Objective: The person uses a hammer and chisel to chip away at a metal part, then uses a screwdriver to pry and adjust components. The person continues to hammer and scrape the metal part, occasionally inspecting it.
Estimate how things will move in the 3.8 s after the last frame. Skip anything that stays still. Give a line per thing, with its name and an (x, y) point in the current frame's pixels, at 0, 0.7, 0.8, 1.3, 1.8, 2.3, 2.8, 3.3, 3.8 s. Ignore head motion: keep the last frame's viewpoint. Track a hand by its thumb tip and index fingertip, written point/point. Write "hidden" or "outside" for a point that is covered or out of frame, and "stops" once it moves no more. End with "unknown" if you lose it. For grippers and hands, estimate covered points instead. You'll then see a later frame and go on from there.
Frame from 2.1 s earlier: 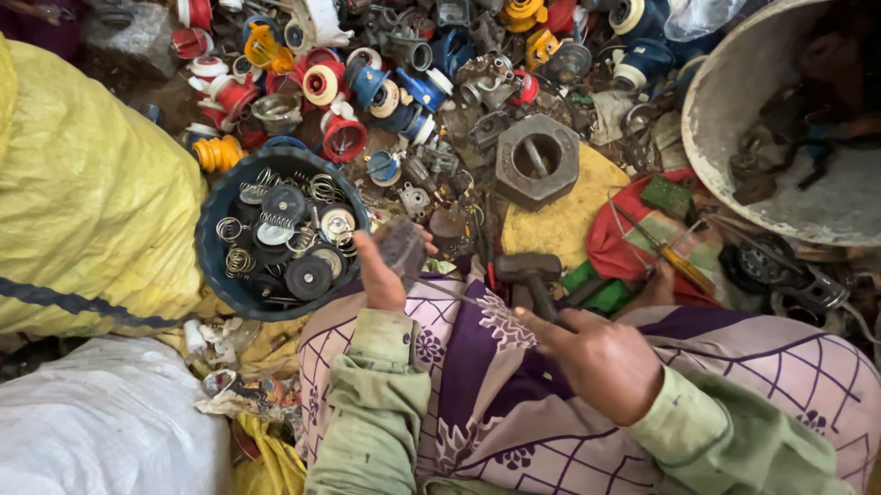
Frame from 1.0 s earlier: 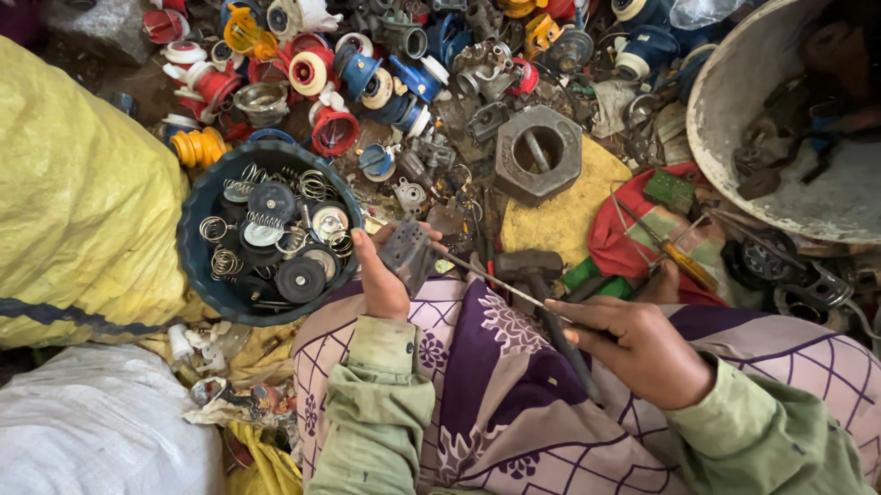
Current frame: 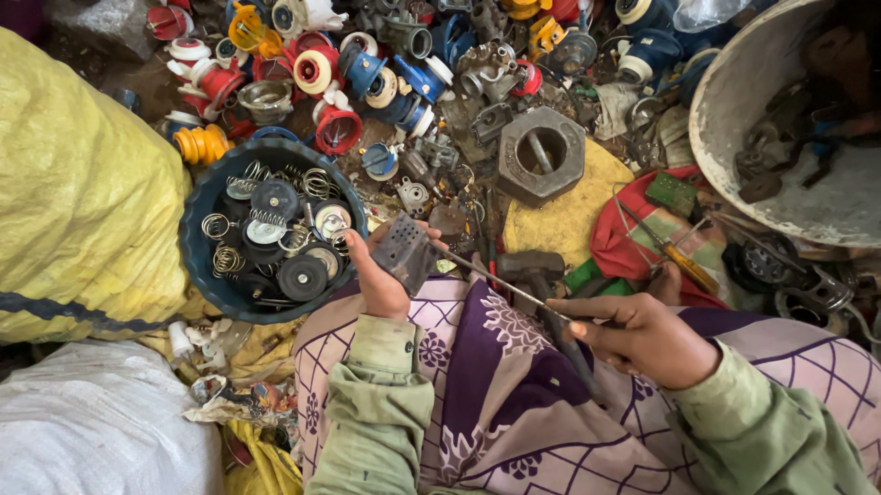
perforated grey metal part: (405, 254) (414, 257) (417, 258) (410, 251) (395, 265) (376, 265) (397, 259) (434, 253) (500, 265)
long dark-handled screwdriver: (540, 304) (541, 310) (541, 305) (690, 218) (638, 224) stops
yellow-handled screwdriver: (669, 249) (669, 249) (669, 249) (675, 247) (680, 244) (706, 250) (543, 237) (551, 234) (583, 213)
left hand: (344, 234)/(419, 224) (372, 235)/(424, 232) (371, 233)/(423, 229) (342, 224)/(406, 210) (323, 236)/(394, 225) (305, 236)/(381, 226) (319, 228)/(401, 210) (382, 220)/(434, 213) (453, 242)/(487, 238)
right hand: (577, 332)/(552, 308) (563, 343)/(546, 306) (575, 340)/(553, 294) (683, 224)/(693, 211) (692, 223)/(720, 214) (728, 231)/(758, 221) (546, 265)/(562, 251) (550, 269)/(573, 250) (551, 253)/(578, 216)

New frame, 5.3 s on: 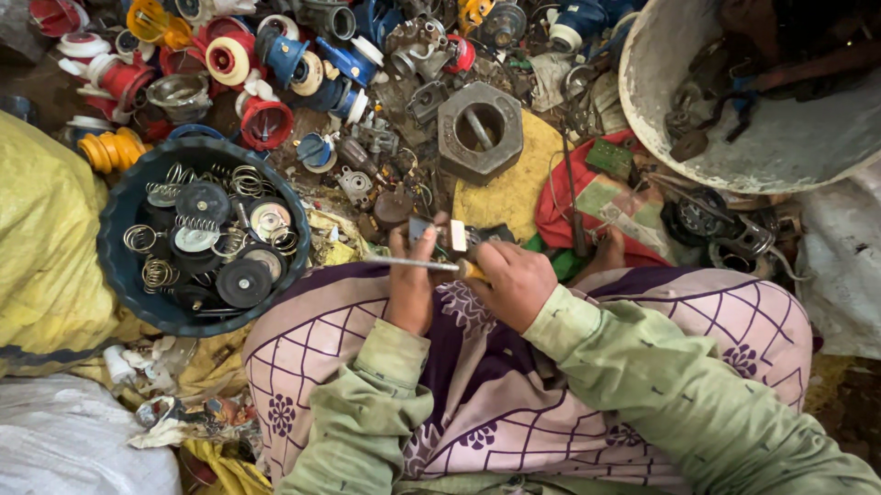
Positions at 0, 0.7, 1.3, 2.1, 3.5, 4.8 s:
perforated grey metal part: (443, 245) (452, 269) (448, 273) (443, 264) (445, 275) (441, 266)
yellow-handled screwdriver: (454, 267) (506, 200) (498, 201) (467, 228) (466, 246) (465, 230)
left hand: (424, 236)/(430, 224) (383, 240)/(437, 229) (372, 244)/(433, 228) (389, 236)/(429, 220) (401, 220)/(451, 239) (390, 227)/(430, 227)
right hand: (466, 282)/(481, 264) (487, 253)/(501, 217) (480, 261)/(492, 231) (462, 271)/(467, 246) (459, 292)/(472, 283) (453, 291)/(470, 246)

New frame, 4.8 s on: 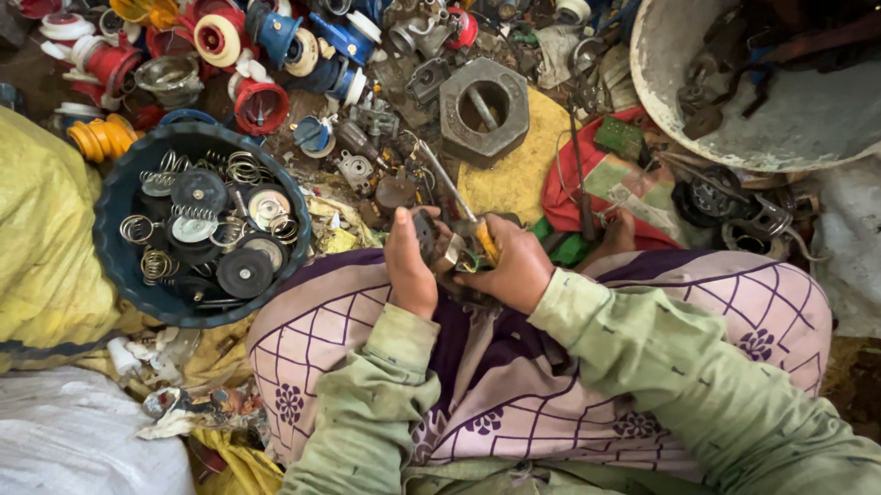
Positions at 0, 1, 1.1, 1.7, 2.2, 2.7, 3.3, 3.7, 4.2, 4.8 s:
perforated grey metal part: (447, 254) (457, 285) (457, 287) (396, 238) (405, 248) (399, 253) (403, 262) (392, 249) (454, 251) (457, 254)
yellow-handled screwdriver: (471, 217) (494, 205) (494, 206) (505, 220) (510, 253) (507, 253) (502, 253) (485, 257) (499, 201) (473, 214)
left hand: (396, 216)/(435, 215) (426, 208)/(477, 243) (424, 210)/(475, 244) (332, 196)/(395, 183) (379, 191)/(419, 185) (371, 194)/(411, 185) (374, 195)/(413, 190) (360, 195)/(395, 190) (387, 212)/(428, 193) (394, 216)/(435, 198)
right hand: (460, 279)/(476, 234) (467, 264)/(499, 239) (466, 262)/(494, 235) (529, 267)/(530, 222) (541, 285)/(514, 230) (533, 273)/(516, 240) (536, 271)/(512, 239) (514, 282)/(491, 244) (483, 252)/(485, 239) (472, 269)/(471, 241)

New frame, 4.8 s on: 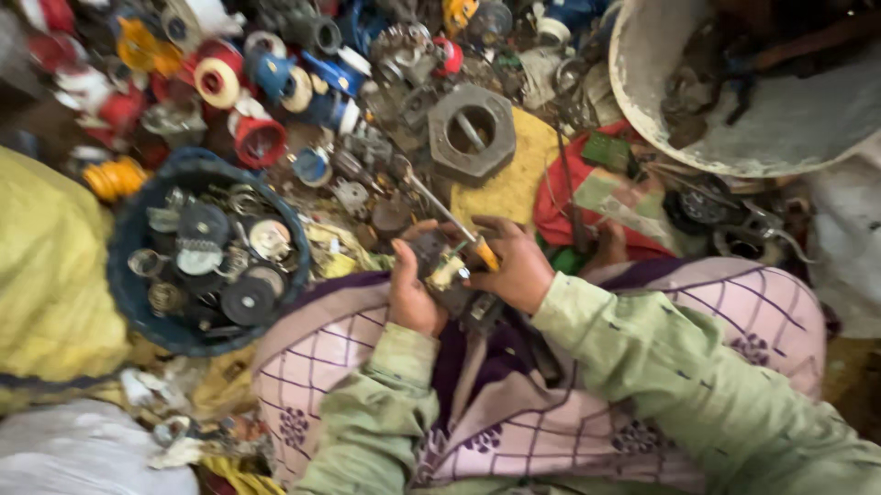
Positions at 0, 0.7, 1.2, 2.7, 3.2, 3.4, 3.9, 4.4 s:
perforated grey metal part: (454, 275) (428, 274) (443, 268) (427, 257) (393, 265) (403, 261) (423, 251) (391, 256)
yellow-handled screwdriver: (468, 235) (510, 192) (465, 242) (487, 212) (487, 248) (461, 302) (520, 208) (474, 225)
left hand: (391, 242)/(430, 222) (376, 237)/(415, 226) (380, 245)/(415, 228) (370, 239)/(392, 224) (319, 225)/(366, 198) (340, 235)/(383, 222) (326, 261)/(389, 197) (353, 229)/(392, 208)
right hand: (470, 289)/(468, 262) (499, 241)/(499, 218) (468, 291)/(461, 268) (468, 262)/(472, 247) (461, 303)/(472, 266) (456, 304)/(465, 282) (491, 235)/(507, 240) (467, 275)/(482, 244)

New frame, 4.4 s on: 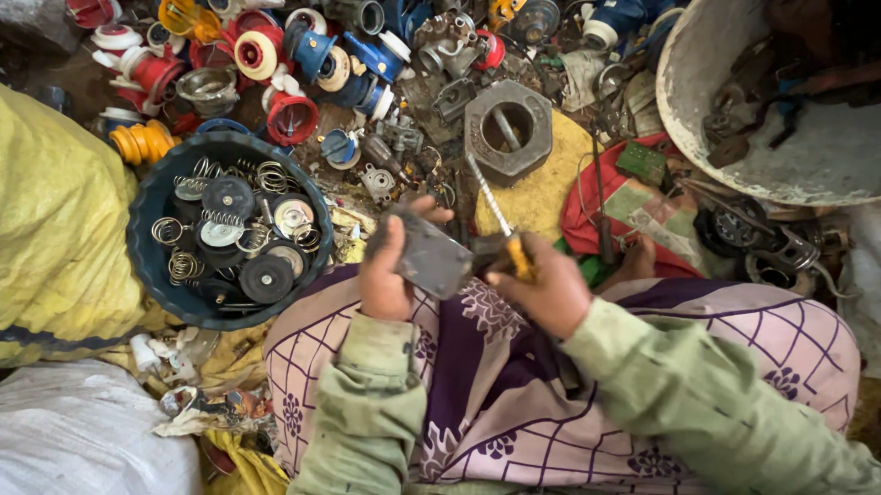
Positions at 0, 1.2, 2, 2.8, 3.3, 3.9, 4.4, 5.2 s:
perforated grey metal part: (421, 252) (385, 246) (393, 251) (393, 249) (359, 248) (381, 256) (377, 260) (370, 242)
long dark-handled screwdriver: (600, 201) (600, 201) (600, 201) (600, 201) (597, 192) (594, 185) (564, 221) (485, 317)
yellow-handled screwdriver: (505, 228) (467, 304) (466, 311) (466, 321) (529, 243) (574, 194) (604, 161) (604, 161)
left hand: (387, 220)/(425, 203) (341, 236)/(398, 219) (367, 253)/(408, 231) (360, 263)/(406, 226) (276, 232)/(338, 201) (304, 225)/(380, 220) (301, 234)/(381, 223) (303, 231)/(376, 209)
right hand: (493, 279)/(511, 248) (497, 334)/(474, 294) (490, 327)/(472, 293) (484, 335)/(470, 347) (546, 268)/(543, 240) (589, 202)/(597, 202) (633, 199)/(634, 181) (526, 349)/(497, 310)

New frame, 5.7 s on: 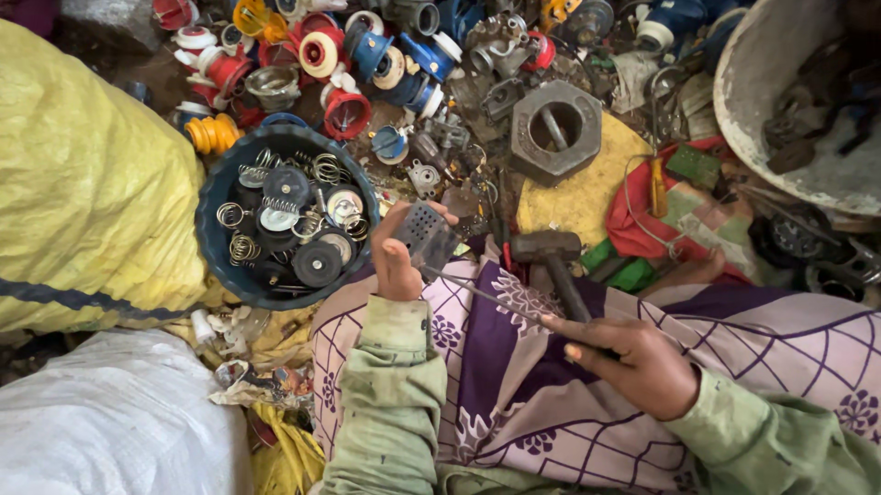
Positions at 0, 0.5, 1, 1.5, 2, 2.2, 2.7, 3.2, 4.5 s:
perforated grey metal part: (425, 239) (432, 240) (434, 240) (436, 239) (441, 240) (451, 243) (443, 232) (435, 239) (447, 240)
long dark-handled screwdriver: (540, 320) (543, 324) (545, 325) (547, 324) (549, 329) (562, 340) (552, 325) (588, 288) (576, 301)
left hand: (383, 250)/(438, 213) (395, 250)/(445, 214) (401, 249)/(448, 214) (406, 246)/(452, 215) (418, 244)/(457, 218) (430, 248)/(466, 224) (429, 223)/(454, 218) (378, 223)/(445, 212) (422, 225)/(460, 216)
right hand: (572, 354)/(549, 316) (577, 357)/(550, 324) (579, 356)/(552, 323) (580, 356)/(554, 322) (586, 360)/(553, 321) (603, 365)/(554, 336) (579, 364)/(543, 322) (615, 333)/(584, 291) (611, 334)/(578, 301)

